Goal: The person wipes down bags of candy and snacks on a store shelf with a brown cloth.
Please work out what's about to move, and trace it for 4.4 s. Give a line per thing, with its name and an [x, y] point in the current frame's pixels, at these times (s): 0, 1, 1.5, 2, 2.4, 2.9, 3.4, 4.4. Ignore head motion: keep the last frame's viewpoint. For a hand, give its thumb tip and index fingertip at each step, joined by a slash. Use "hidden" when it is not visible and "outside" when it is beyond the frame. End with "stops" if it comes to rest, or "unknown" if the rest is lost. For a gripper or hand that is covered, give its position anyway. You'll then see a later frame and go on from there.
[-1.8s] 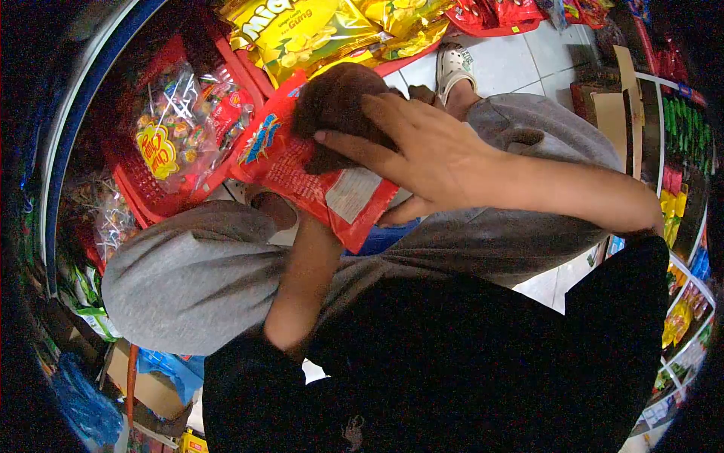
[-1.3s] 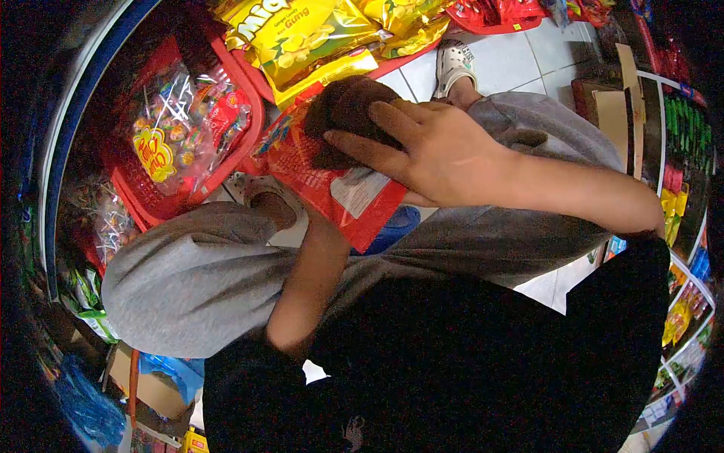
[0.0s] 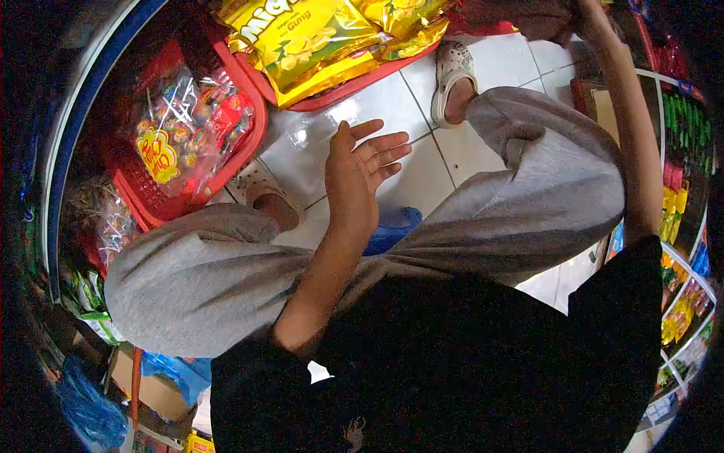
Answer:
brown cloth: [532, 18] [552, 51] [532, 19] outside outside outside hidden hidden
red candy bag: [481, 25] outside stops
left hand: [343, 123]/[379, 124] [348, 131]/[386, 131] [339, 125]/[382, 121] [390, 98]/[427, 105] [380, 94]/[415, 101] [304, 215]/[280, 185] [181, 180]/[164, 169] [235, 184]/[212, 146]
right hand: outside [547, 7]/[548, 9] outside outside outside unknown

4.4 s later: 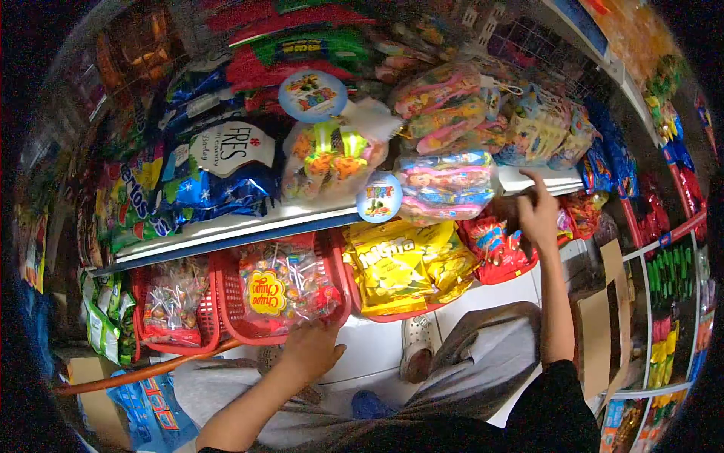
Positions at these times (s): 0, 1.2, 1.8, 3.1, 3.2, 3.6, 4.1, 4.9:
brown cloth: [506, 212] [470, 279] [378, 397] [278, 267] [270, 277] [248, 328] [212, 355] [225, 419]
mesh bag of colorful jelly candy: [441, 187] [481, 190] [295, 299] [280, 320] [277, 330] [257, 375] [239, 355] [212, 344]
left hand: [342, 348]/[335, 322] [383, 334]/[373, 294] [267, 342]/[273, 300] [246, 349]/[252, 337] [249, 364]/[250, 348] [240, 422]/[232, 383] [220, 387]/[224, 356] [194, 376]/[211, 343]
right hand: [521, 201]/[526, 170] [519, 205]/[523, 183] [343, 312]/[327, 322] [272, 296]/[258, 263] [264, 298]/[250, 275] [240, 339]/[237, 330] [232, 381]/[198, 325] outside/[238, 444]

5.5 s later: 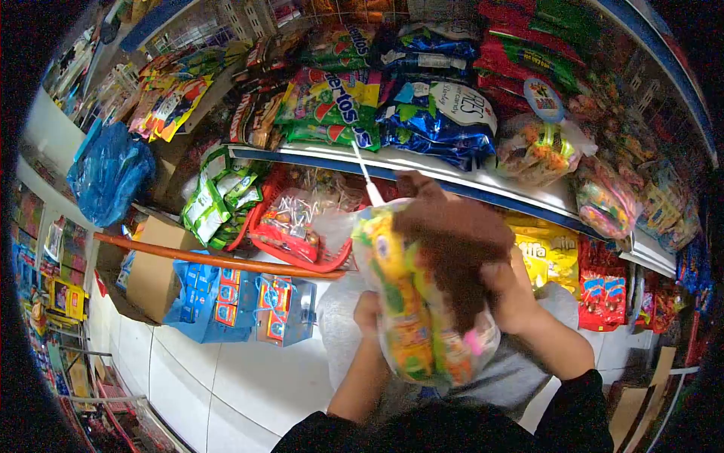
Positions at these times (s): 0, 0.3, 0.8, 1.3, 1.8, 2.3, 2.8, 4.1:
brown cloth: [455, 247] [437, 297] [526, 216] [462, 230] [419, 286] [466, 311] [436, 259] [445, 298]
mesh bag of colorful jelly candy: [421, 297] [358, 262] [391, 284] [423, 265] hidden hidden hidden [389, 271]
left hand: [372, 275]/[399, 255] [363, 267]/[385, 249] [381, 271]/[393, 252] [361, 274]/[395, 241] unknown
right hand: [487, 247]/[461, 209] [466, 343]/[445, 289] [563, 220]/[505, 202] [469, 257]/[463, 231] [445, 353]/[424, 290] [573, 334]/[526, 312] [452, 303]/[442, 245] [452, 324]/[450, 288]

